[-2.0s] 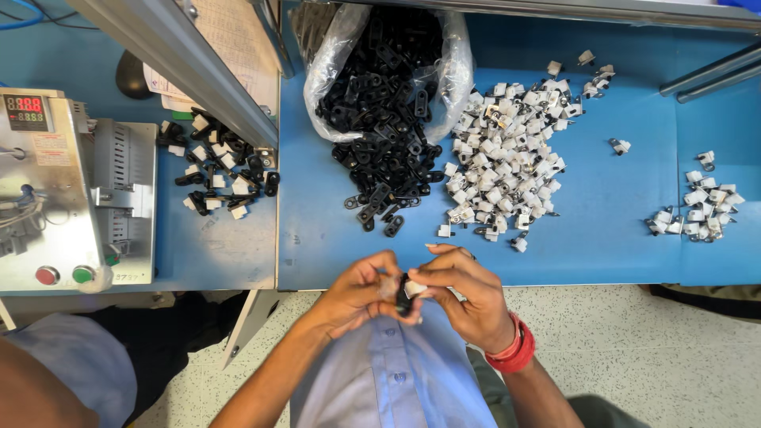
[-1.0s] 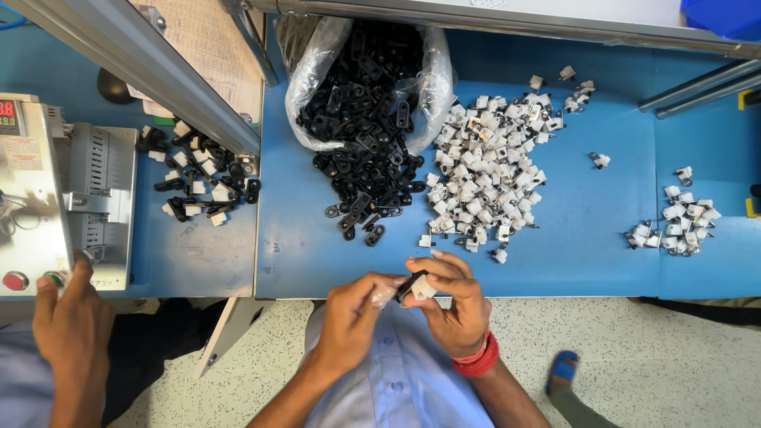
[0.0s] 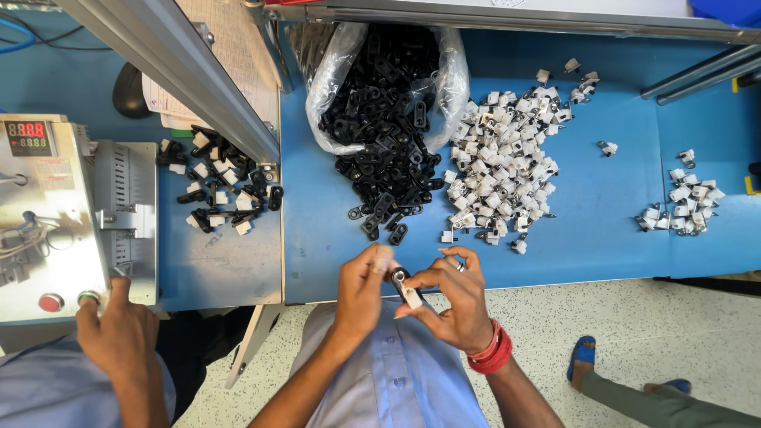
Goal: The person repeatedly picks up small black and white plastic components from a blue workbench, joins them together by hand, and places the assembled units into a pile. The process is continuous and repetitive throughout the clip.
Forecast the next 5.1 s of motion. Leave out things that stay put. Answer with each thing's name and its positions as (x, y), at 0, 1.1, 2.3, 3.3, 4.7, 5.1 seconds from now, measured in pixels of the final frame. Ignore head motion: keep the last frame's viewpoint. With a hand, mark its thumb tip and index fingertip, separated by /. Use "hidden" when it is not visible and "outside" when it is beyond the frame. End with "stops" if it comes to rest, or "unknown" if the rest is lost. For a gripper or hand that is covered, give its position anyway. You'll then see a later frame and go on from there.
black plastic plate: (400, 277) (439, 270) hidden hidden hidden hidden
white plastic component: (411, 296) (446, 292) hidden hidden hidden hidden
black plastic plate: hidden hidden (361, 223) (409, 270) hidden (446, 278)
white plastic component: hidden hidden (431, 256) (417, 264) (450, 285) (462, 282)
left hand: (387, 253)/(396, 268) (429, 290)/(429, 263) (362, 238)/(353, 221) (392, 274)/(401, 255) (432, 285)/(435, 282) (427, 275)/(436, 280)
right hand: (393, 314)/(410, 286) (429, 309)/(453, 280) (428, 262)/(433, 251) (420, 273)/(425, 258) (436, 298)/(462, 284) (447, 289)/(474, 270)

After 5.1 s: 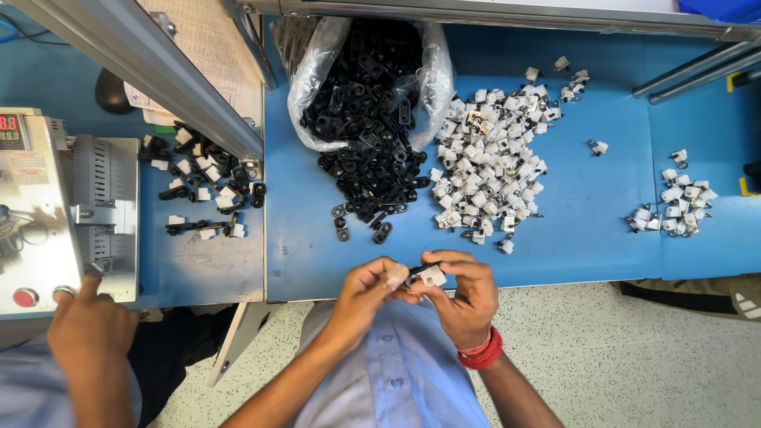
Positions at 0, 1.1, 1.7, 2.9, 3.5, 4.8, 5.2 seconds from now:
white plastic component: (432, 277) (422, 302) (431, 284) hidden hidden hidden hidden
black plastic plate: hidden hidden hidden (392, 246) (385, 295) (415, 258) (407, 261)
white plastic component: hidden hidden hidden (405, 249) (402, 291) (424, 265) (421, 275)
left hand: (399, 270)/(409, 275) (392, 280)/(407, 267) (400, 277)/(414, 256) (381, 258)/(383, 239) (381, 273)/(403, 279) (389, 275)/(401, 261) (397, 268)/(403, 262)
right hand: (416, 284)/(443, 265) (404, 324)/(426, 291) (406, 305)/(433, 269) (403, 256)/(408, 238) (423, 288)/(402, 286) (414, 273)/(430, 257) (417, 274)/(418, 261)

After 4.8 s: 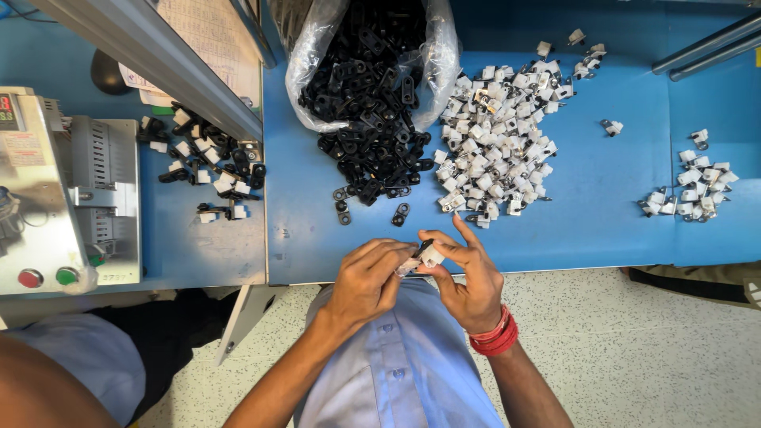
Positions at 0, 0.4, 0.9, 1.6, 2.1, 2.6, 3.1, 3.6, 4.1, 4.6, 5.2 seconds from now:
black plastic plate: (423, 248) (414, 252) (401, 259) (404, 260) (414, 255) (400, 249) (262, 177) stops
white plastic component: (432, 256) (428, 265) (411, 281) (406, 283) (416, 273) (415, 254) (250, 168) stops
black plastic plate: (400, 215) (400, 215) (400, 215) (400, 215) (400, 215) (400, 215) (400, 215) (426, 209) (433, 263) (428, 234) (443, 259)
white plastic component: hidden hidden hidden hidden hidden hidden hidden (435, 234) (430, 279) (417, 249) (439, 267)
left hand: (397, 266)/(408, 252) (404, 258)/(411, 252) (398, 263)/(399, 258) (393, 268)/(402, 255) (393, 268)/(398, 250) (386, 261)/(388, 239) (262, 201)/(246, 175) (399, 230)/(409, 218) (400, 265)/(416, 272) (399, 268)/(397, 252) (405, 270)/(414, 262)
right hand: (422, 264)/(439, 247) (425, 264)/(426, 252) (397, 295)/(407, 268) (391, 301)/(409, 269) (400, 290)/(417, 261) (408, 265)/(408, 241) (443, 214)/(470, 199) (433, 243)/(438, 227) (437, 276)/(431, 272) (419, 257)/(420, 230) (422, 279)/(454, 263)

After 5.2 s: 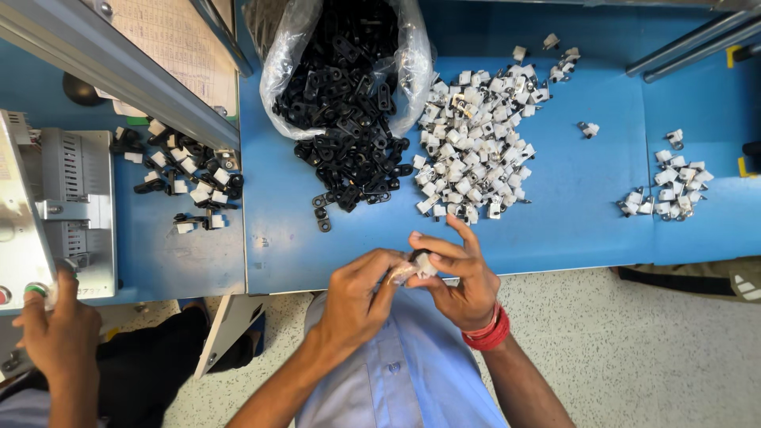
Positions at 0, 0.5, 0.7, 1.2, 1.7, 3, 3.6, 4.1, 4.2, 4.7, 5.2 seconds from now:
black plastic plate: (416, 257) (406, 261) (403, 263) (394, 263) (403, 287) (397, 261) (406, 253) (318, 234) (302, 230) (228, 214) (228, 214)
white plastic component: (424, 266) (409, 275) (419, 263) (416, 267) (419, 295) (410, 281) (412, 271) (322, 246) (304, 241) (214, 216) (214, 216)
black plastic plate: (322, 219) (322, 219) (322, 219) (322, 219) (322, 219) (322, 219) (322, 219) (322, 219) (322, 219) (330, 217) (408, 226)
white plastic component: hidden hidden hidden hidden hidden hidden hidden hidden hidden (442, 193) (418, 233)
left hand: (392, 271)/(400, 264) (395, 262)/(392, 266) (387, 260)/(394, 260) (375, 265)/(387, 261) (396, 267)/(387, 277) (386, 279)/(391, 259) (390, 268)/(390, 242) (226, 216)/(212, 188) (215, 215)/(197, 187) (340, 232)/(338, 216) (384, 249)/(383, 239)
right hand: (408, 279)/(438, 261) (396, 287)/(420, 265) (401, 272)/(423, 247) (397, 267)/(425, 257) (410, 325)/(411, 289) (392, 304)/(407, 269) (394, 293)/(417, 259) (435, 217)/(450, 197) (448, 207)/(461, 190) (428, 196)/(440, 188) (417, 237)/(416, 227)

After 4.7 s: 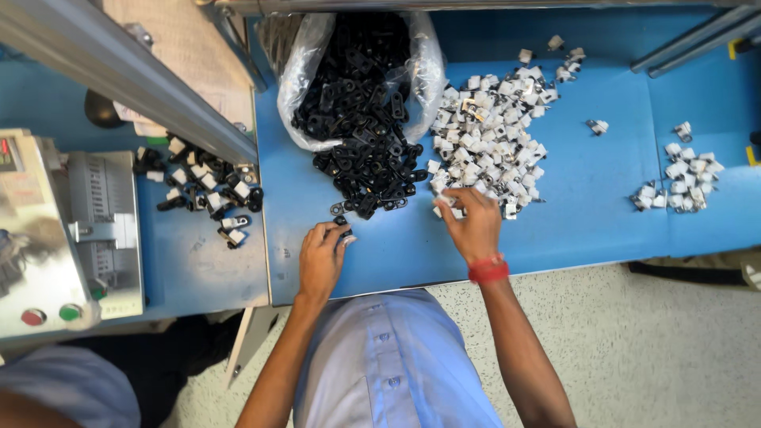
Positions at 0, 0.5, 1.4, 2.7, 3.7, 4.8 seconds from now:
black plastic plate: (342, 227) (422, 232) (297, 292) (419, 260) (340, 267) (493, 254)
white plastic component: (449, 200) (428, 240) (337, 298) (433, 269) (381, 282) (462, 278)
left hand: (350, 243)/(348, 227) (396, 257)/(394, 247) (326, 277)/(354, 296) (414, 278)/(421, 273) (359, 276)/(365, 270) (429, 272)/(433, 244)
right hand: (436, 204)/(447, 195) (428, 244)/(426, 234) (354, 295)/(330, 285) (424, 278)/(438, 252) (372, 301)/(383, 276) (448, 289)/(469, 264)

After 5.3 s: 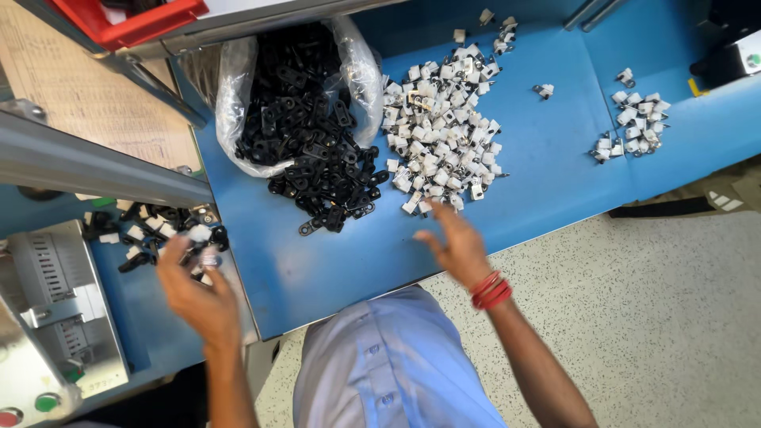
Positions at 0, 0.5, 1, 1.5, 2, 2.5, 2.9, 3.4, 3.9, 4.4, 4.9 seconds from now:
black plastic plate: hidden hidden hidden (405, 234) (384, 261) (410, 306) (403, 268) (404, 269) (407, 266) (406, 263) (407, 259)
white plastic component: hidden (459, 209) (473, 212) (416, 238) (397, 256) (425, 293) (416, 270) (415, 280) stops
left hand: (209, 254)/(182, 237) (353, 233)/(357, 217) (420, 180)/(416, 165) (391, 232)/(391, 225) (382, 270)/(370, 243) (394, 285)/(411, 290) (404, 290)/(397, 284) (403, 280)/(411, 277) (397, 278)/(405, 274) (394, 264)/(402, 263) (386, 276)/(395, 253)
right hand: (415, 234)/(426, 199) (451, 213)/(454, 201) (468, 220)/(468, 209) (421, 245)/(418, 232) (398, 263)/(394, 243) (430, 290)/(421, 289) (423, 273)/(406, 256) (410, 291)/(413, 268) (412, 278)/(418, 265) (421, 293)/(430, 268) (406, 298)/(416, 265)

